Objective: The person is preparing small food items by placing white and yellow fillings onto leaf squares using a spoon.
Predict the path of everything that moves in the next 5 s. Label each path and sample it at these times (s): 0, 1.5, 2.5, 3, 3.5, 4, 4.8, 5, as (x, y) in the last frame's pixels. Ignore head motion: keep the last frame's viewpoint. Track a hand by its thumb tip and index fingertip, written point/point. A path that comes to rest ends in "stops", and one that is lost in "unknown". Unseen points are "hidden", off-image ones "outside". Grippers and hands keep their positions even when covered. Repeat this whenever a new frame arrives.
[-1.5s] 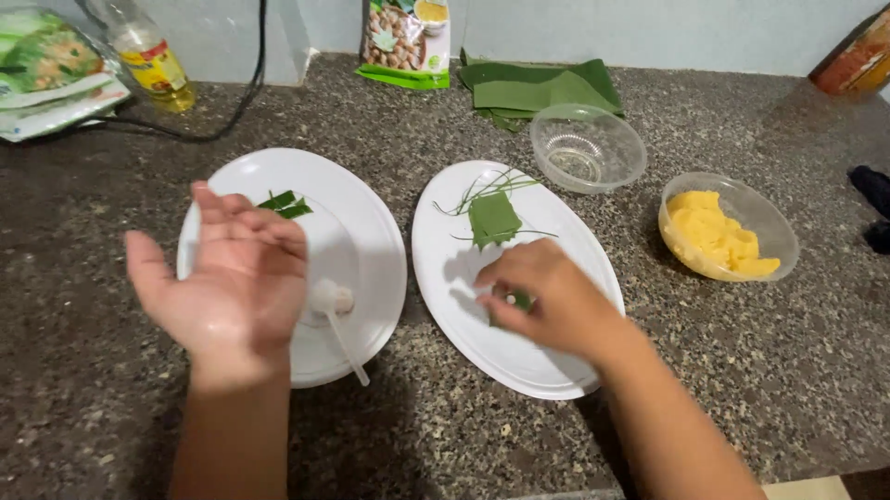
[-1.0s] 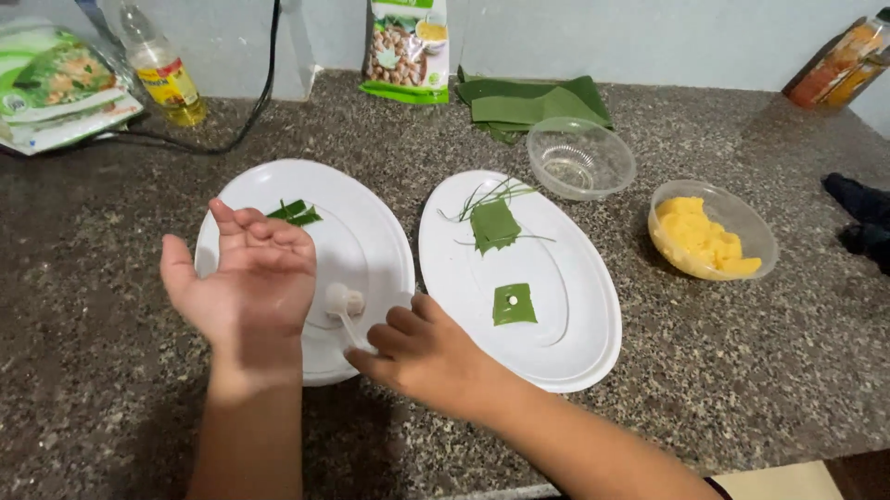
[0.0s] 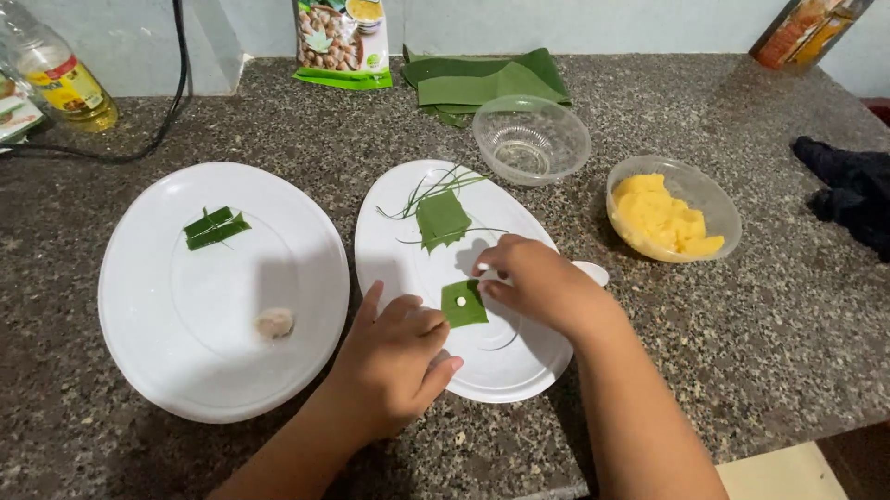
white plastic spoon: (542, 271) (497, 280) (516, 235) (535, 195) (551, 241) (544, 259) stops
green leaf square with white filling: (463, 303) (446, 318) (435, 310) (444, 280) (453, 295) (460, 303) (457, 311) (457, 310)
left hand: (455, 364)/(430, 352) (430, 318)/(452, 295) (418, 312)/(439, 291) (426, 281)/(437, 263) (431, 305)/(451, 272) (441, 316)/(457, 279) (456, 307)/(461, 281) (454, 306)/(460, 281)
right hand: (489, 288)/(476, 280) (463, 294)/(456, 299) (491, 222)/(477, 226) (526, 203)/(522, 205) (524, 244)/(534, 243) (503, 272)/(531, 255) (499, 278)/(519, 263) (500, 277)/(516, 264)

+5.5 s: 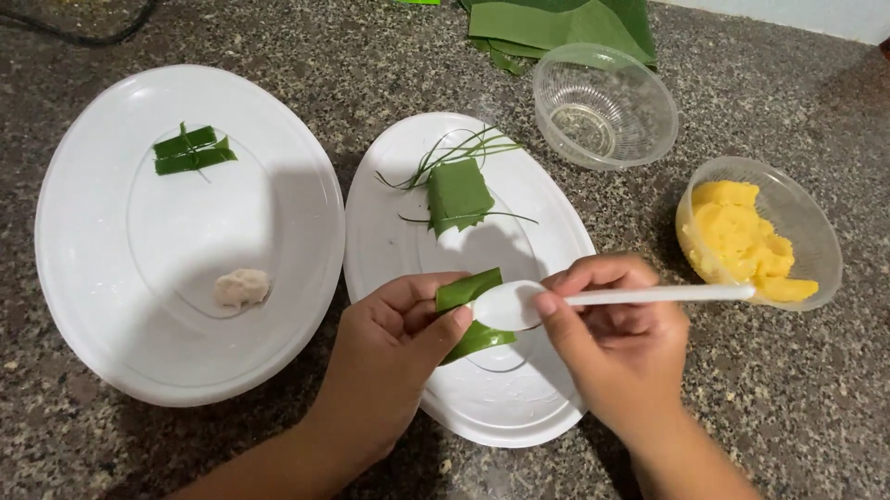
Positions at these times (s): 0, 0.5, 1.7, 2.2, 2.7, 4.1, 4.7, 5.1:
white plastic spoon: (612, 296) (632, 306) (642, 310) (620, 319) (628, 319) (615, 310) (609, 315) (615, 318)
left hand: (471, 316)/(478, 278) (470, 315)/(477, 282) (473, 322)/(481, 287) (470, 318)/(478, 289) (470, 317)/(482, 289) (473, 328)/(480, 283) (461, 310)/(478, 291) (455, 304)/(473, 296)
right hand: (542, 298)/(563, 289) (549, 301)/(570, 295) (552, 305)/(573, 297) (543, 313)/(562, 303) (540, 310)/(560, 304) (540, 307)/(560, 297) (533, 315)/(551, 305) (535, 312)/(554, 306)

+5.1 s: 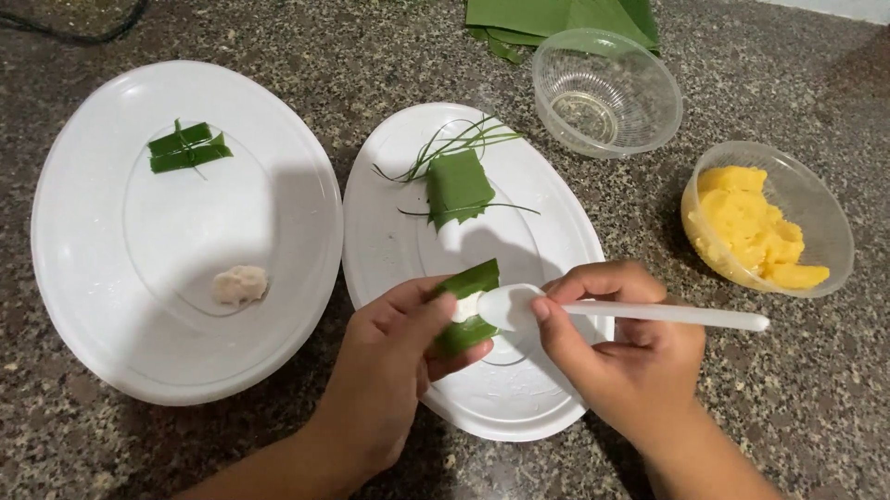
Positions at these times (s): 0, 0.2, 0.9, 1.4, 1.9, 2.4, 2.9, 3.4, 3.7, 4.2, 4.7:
white plastic spoon: (620, 310) (656, 306) (620, 292) (598, 300) (588, 336) (614, 337) (573, 384) (518, 395) (515, 396) (613, 332) (596, 350)
green leaf square with white filling: (463, 307) (470, 302) (500, 353) (501, 367) (500, 369) (494, 358) (457, 292) (449, 283) (450, 286) (461, 295) (469, 304)
left hand: (456, 299)/(474, 290) (443, 296)/(463, 286) (471, 339)/(517, 320) (472, 355)/(525, 333) (472, 353)/(524, 336) (468, 342)/(518, 321) (428, 300)/(451, 255) (414, 296)/(431, 246) (416, 298)/(434, 248) (420, 302)/(449, 251) (434, 302)/(464, 259)
right hand: (538, 305)/(557, 298) (562, 293)/(582, 288) (569, 320)/(563, 306) (546, 335)/(543, 329) (540, 363)/(537, 359) (552, 361)/(545, 341) (519, 363)/(520, 349) (480, 358)/(478, 346) (478, 357)/(477, 347) (565, 337)/(562, 327) (539, 359)/(528, 346)

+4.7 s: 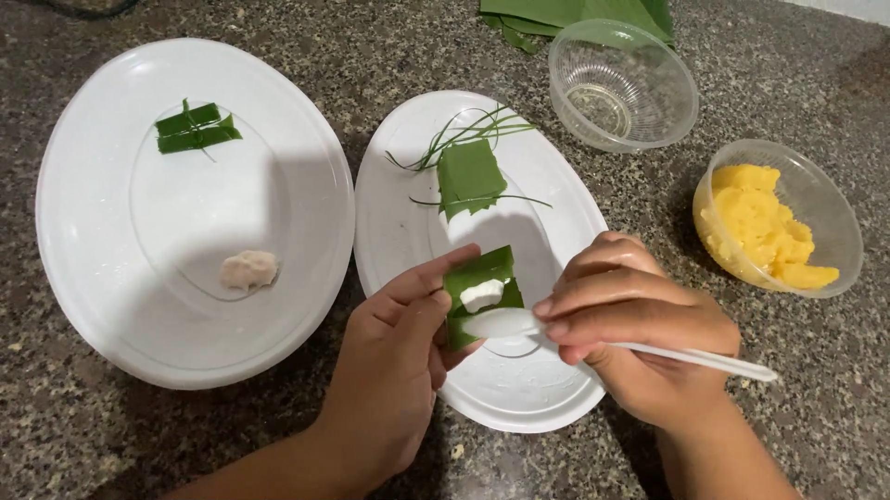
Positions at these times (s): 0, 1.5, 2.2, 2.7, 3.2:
white plastic spoon: (616, 343) (642, 301) (629, 309) (661, 301) (606, 339)
green leaf square with white filling: (481, 294) (484, 318) (493, 334) (477, 309) (459, 291)
left hand: (446, 292)/(476, 249) (457, 294)/(490, 272) (467, 302)/(503, 289) (449, 289)/(478, 267) (422, 278)/(447, 251)
right hand: (558, 351)/(545, 338) (614, 312)/(611, 300) (598, 324)/(594, 311) (628, 302)/(638, 297) (569, 324)/(602, 329)

